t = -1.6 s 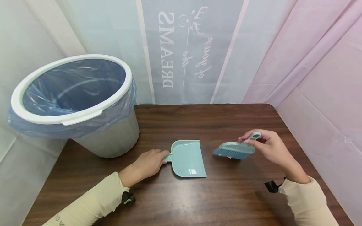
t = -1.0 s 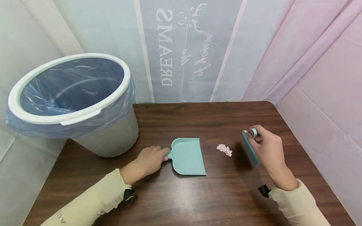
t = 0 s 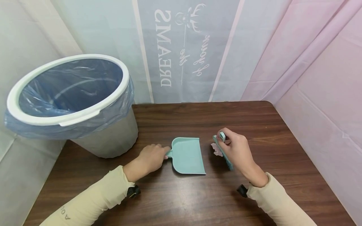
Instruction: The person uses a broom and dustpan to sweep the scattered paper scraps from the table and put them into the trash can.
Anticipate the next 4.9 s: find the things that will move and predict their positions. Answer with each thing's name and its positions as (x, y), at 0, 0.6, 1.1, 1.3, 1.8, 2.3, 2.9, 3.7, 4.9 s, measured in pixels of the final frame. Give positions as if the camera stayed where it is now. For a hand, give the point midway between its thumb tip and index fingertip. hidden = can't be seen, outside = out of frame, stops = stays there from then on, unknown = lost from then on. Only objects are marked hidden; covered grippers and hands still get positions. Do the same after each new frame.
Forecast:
teal dustpan: (187, 156) (187, 156) (188, 156) (187, 156) (187, 156) (187, 156) (187, 156) (185, 155) (177, 122)
small teal hand broom: (223, 151) (217, 152) (206, 153) (204, 152) (207, 148) (213, 146) (224, 148) stops
pile of pink paper scraps: (217, 149) (211, 151) (200, 154) (195, 152) (188, 154) (188, 154) (188, 154) (188, 154) (178, 120)
left hand: (169, 157) (170, 155) (170, 157) (170, 157) (170, 156) (170, 157) (168, 158) (165, 157) (146, 127)
right hand: (221, 139) (214, 141) (205, 140) (204, 139) (211, 135) (218, 133) (228, 133) stops

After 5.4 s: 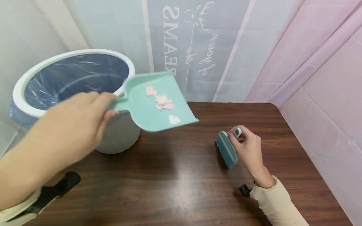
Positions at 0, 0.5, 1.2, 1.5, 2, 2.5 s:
teal dustpan: (158, 102) (92, 59) (80, 74) (80, 72) (74, 65) (80, 57)
pile of pink paper scraps: (162, 100) (100, 59) hidden hidden hidden hidden
left hand: (116, 109) (44, 67) (39, 64) (37, 64) (24, 59) (27, 53)

